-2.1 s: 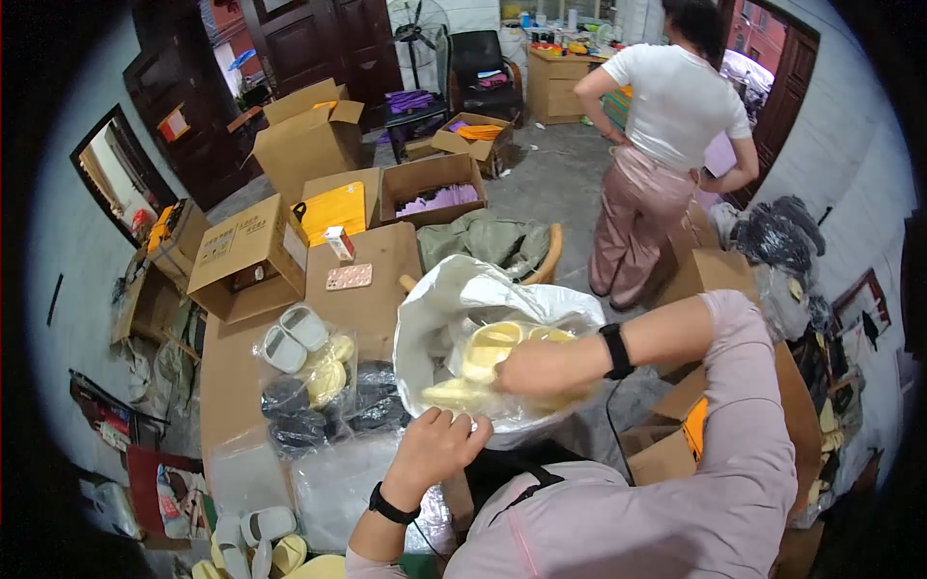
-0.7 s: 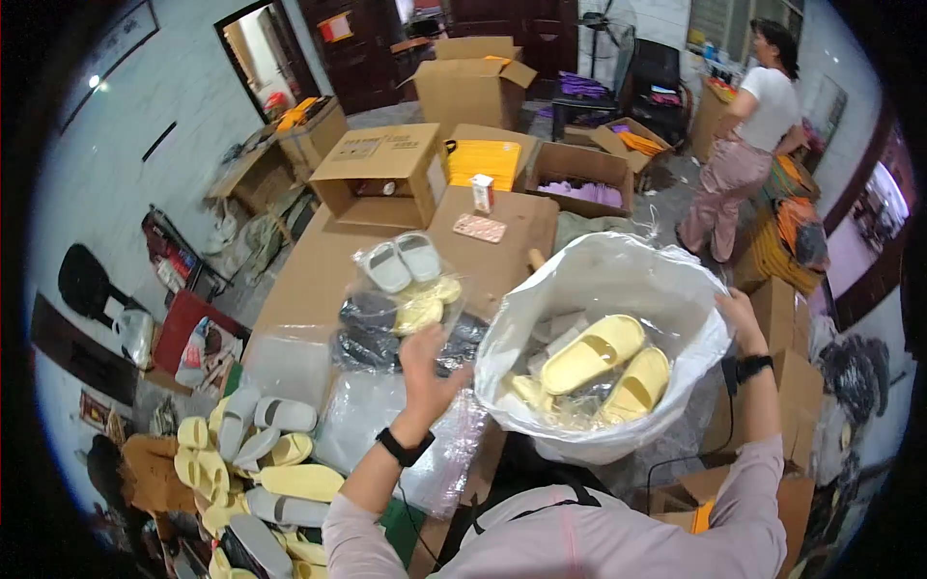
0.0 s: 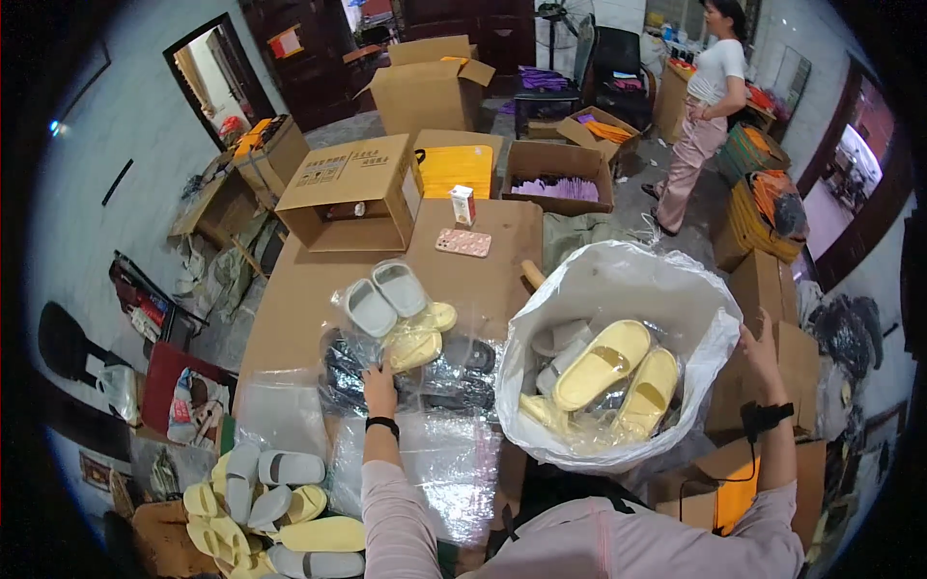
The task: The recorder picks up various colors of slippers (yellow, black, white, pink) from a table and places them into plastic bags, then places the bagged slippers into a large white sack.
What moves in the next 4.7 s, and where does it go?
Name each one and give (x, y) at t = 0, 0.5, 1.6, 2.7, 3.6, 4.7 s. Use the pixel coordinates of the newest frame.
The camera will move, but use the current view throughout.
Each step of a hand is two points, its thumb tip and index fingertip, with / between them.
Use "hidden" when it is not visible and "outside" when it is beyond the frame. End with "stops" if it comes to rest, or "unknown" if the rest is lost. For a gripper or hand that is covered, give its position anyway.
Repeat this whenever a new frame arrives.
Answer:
bag of grey and black slippers: (369, 333) (372, 325) (714, 314) (599, 386) (610, 398) (610, 398)
bag of yellow and black slippers: (439, 355) (439, 355) (439, 355) (439, 355) (453, 351) (418, 324)
left hand: (380, 384)/(387, 356) (301, 319)/(303, 302) (528, 339)/(499, 289) (476, 404)/(453, 352) (449, 403)/(452, 393) (378, 333)/(377, 331)
right hand: (740, 325)/(754, 306) (746, 291)/(758, 253) (752, 326)/(770, 317) (629, 347)/(632, 289) (661, 369)/(673, 326) (676, 381)/(691, 341)

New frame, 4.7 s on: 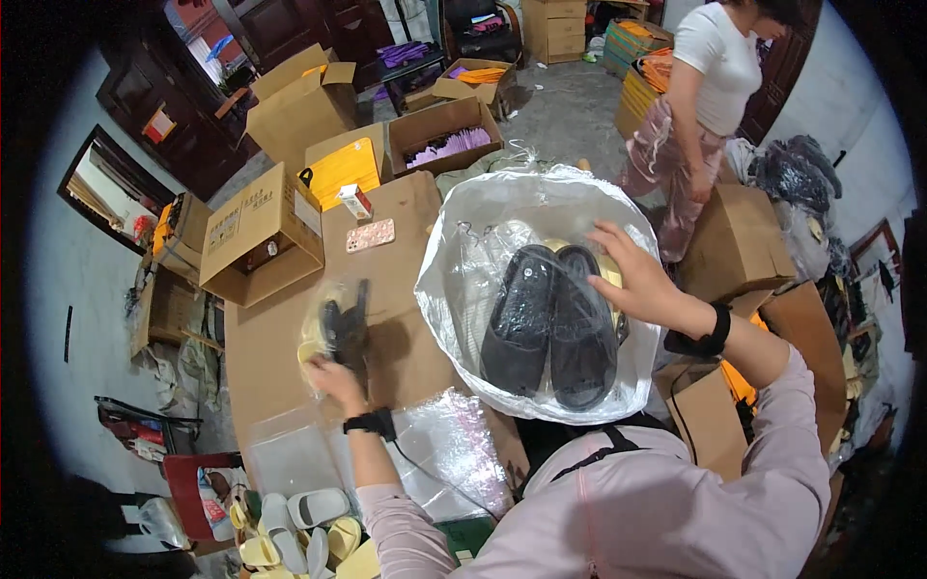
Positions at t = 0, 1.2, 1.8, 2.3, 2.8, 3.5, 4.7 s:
bag of yellow and black slippers: (336, 336) (740, 240) (652, 301) (601, 305) (547, 295) (534, 277) (540, 287)
left hand: (320, 360)/(318, 358) (581, 217)/(599, 190) (578, 389)/(595, 372) (449, 343)/(444, 339) (429, 339)/(434, 332) (404, 339)/(411, 330) (595, 297)/(595, 270)
right hand: (595, 282)/(591, 238) (678, 283)/(736, 216) (655, 335)/(632, 321) (613, 371)/(597, 362) (513, 365)/(502, 351) (507, 380)/(503, 366) (618, 205)/(621, 211)

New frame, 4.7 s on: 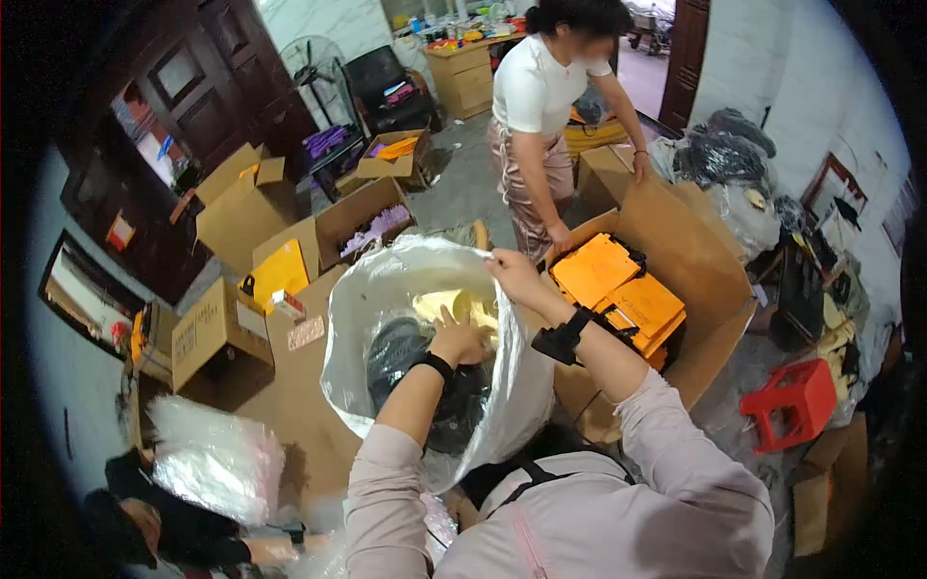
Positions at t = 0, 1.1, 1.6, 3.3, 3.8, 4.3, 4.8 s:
large white woven sack: (435, 355) (438, 336) stops
bag of yellow and black slippers: (435, 355) (400, 381) stops
stack of clear plastic bags: (435, 528) (373, 528) (382, 517) (371, 530) stops
left hand: (490, 353)/(489, 326) (416, 539)/(393, 564) (409, 537)/(417, 555) (452, 552)/(429, 558) outside outside outside
right hand: (484, 264)/(492, 267) (432, 510)/(413, 496) (383, 464)/(362, 443) (443, 552)/(406, 551) (446, 546)/(413, 543) (435, 545)/(418, 541) (437, 549)/(420, 547)

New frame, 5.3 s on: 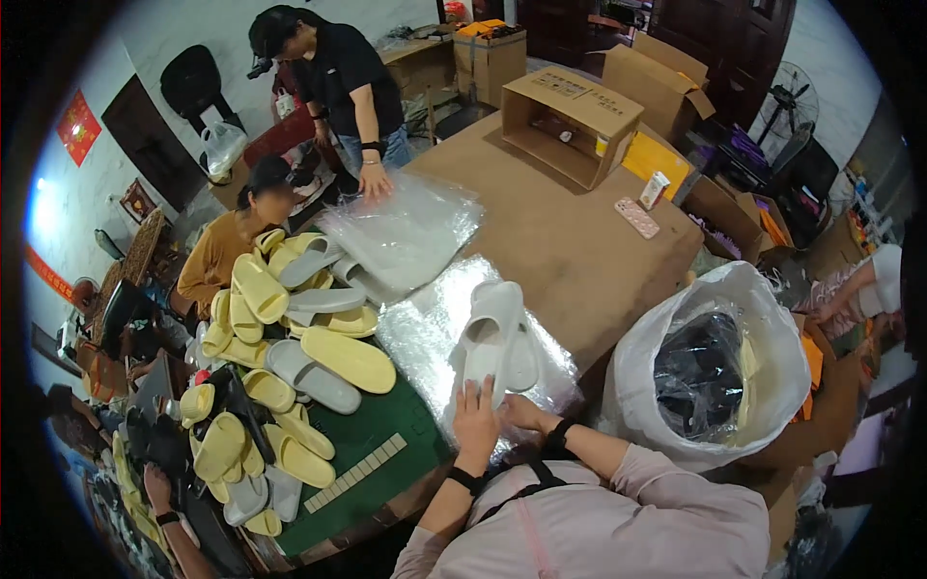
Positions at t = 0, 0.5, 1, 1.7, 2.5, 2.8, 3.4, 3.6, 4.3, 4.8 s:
pair of light grey slippers: (495, 340) (469, 344) (482, 344) (498, 351) (533, 440) (518, 448) (528, 424) (528, 427) (513, 429) (528, 410)
left hand: (487, 407)/(486, 378) (446, 396)/(437, 390) (493, 434)/(498, 426) (494, 442)/(484, 417) (469, 385)/(468, 379) (461, 378)/(465, 374) (474, 394)/(463, 384) (475, 406)/(464, 389) (460, 399)/(457, 388) (492, 413)/(502, 389)
right hand: (493, 410)/(489, 398) (461, 381)/(463, 364) (463, 395)/(463, 371) (499, 367)/(496, 357) (548, 445)/(539, 436) (541, 452)/(528, 447) (551, 427)/(540, 423) (550, 433)/(540, 429) (527, 434)/(517, 427) (513, 427)/(518, 421)

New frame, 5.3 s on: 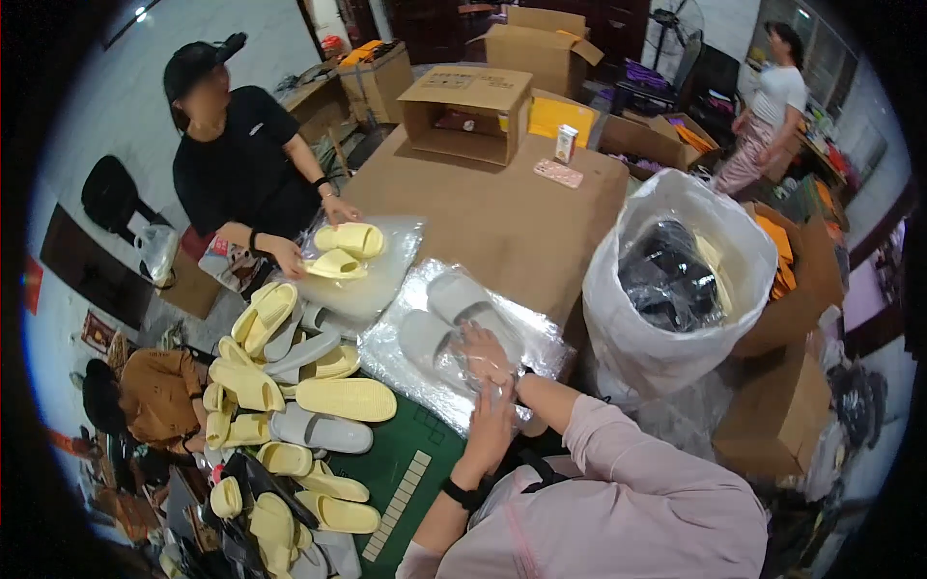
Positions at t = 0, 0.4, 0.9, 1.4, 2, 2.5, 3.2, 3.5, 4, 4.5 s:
large white woven sack: (676, 282) (676, 282) (676, 275) (701, 285) (672, 290) (684, 291) (673, 288) (673, 296) (675, 280) (669, 285)
bag of yellow and black slippers: (674, 275) (674, 275) (674, 275) (703, 278) (666, 290) (711, 308) stops
pair of light grey slippers: (456, 330) (450, 341) (450, 341) (450, 341) (450, 341) (455, 331) (688, 166) (723, 195) (693, 266) (688, 253)
clear plastic bag: (461, 350) (468, 350) (492, 350) (492, 350) (492, 350) (483, 347) (717, 176) (734, 211) (699, 269) (687, 255)
left hand: (512, 412)/(511, 382) (511, 432)/(507, 408) (620, 298)/(610, 317) (623, 319)/(627, 328) (577, 324)/(587, 324) (534, 362)/(500, 342) (651, 115)/(649, 88) (668, 153)/(674, 165) (676, 295)/(686, 275) (649, 289)/(634, 273)
right hand: (471, 364)/(469, 347) (583, 421)/(584, 404) (685, 358)/(693, 358) (701, 319)/(688, 276) (646, 336)/(632, 279) (668, 360)/(670, 355) (646, 379)/(642, 365) (642, 378)/(641, 370) (646, 374)/(647, 370) (656, 365)/(662, 359)

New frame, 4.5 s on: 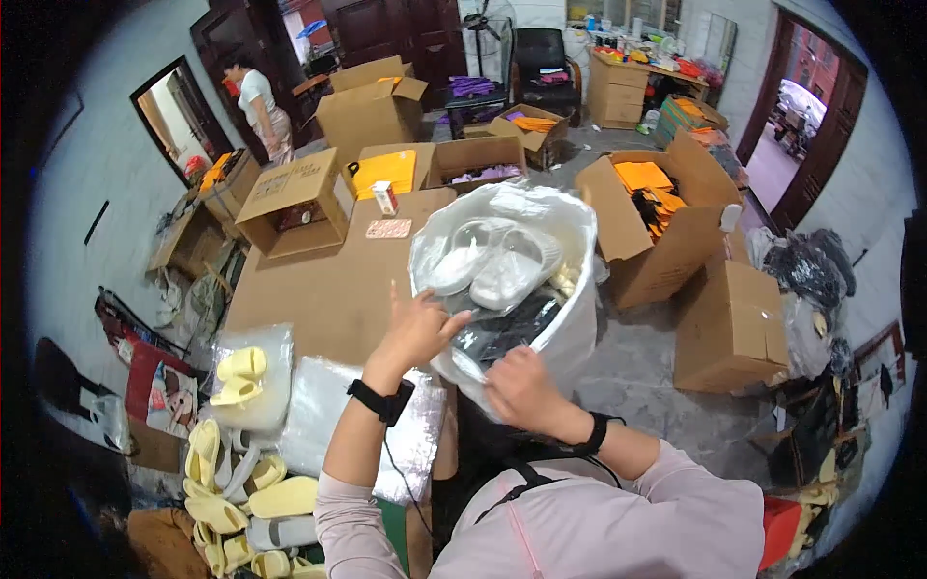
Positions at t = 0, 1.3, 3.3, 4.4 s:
pair of pink slippers: outside outside (336, 444) (349, 419)
left hand: (460, 319)/(446, 308) (367, 521)/(355, 521) (335, 452)/(335, 457) (404, 471)/(380, 463)
right hand: (492, 390)/(495, 383) (399, 476)/(387, 472) (440, 477)/(442, 466) (365, 418)/(364, 414)

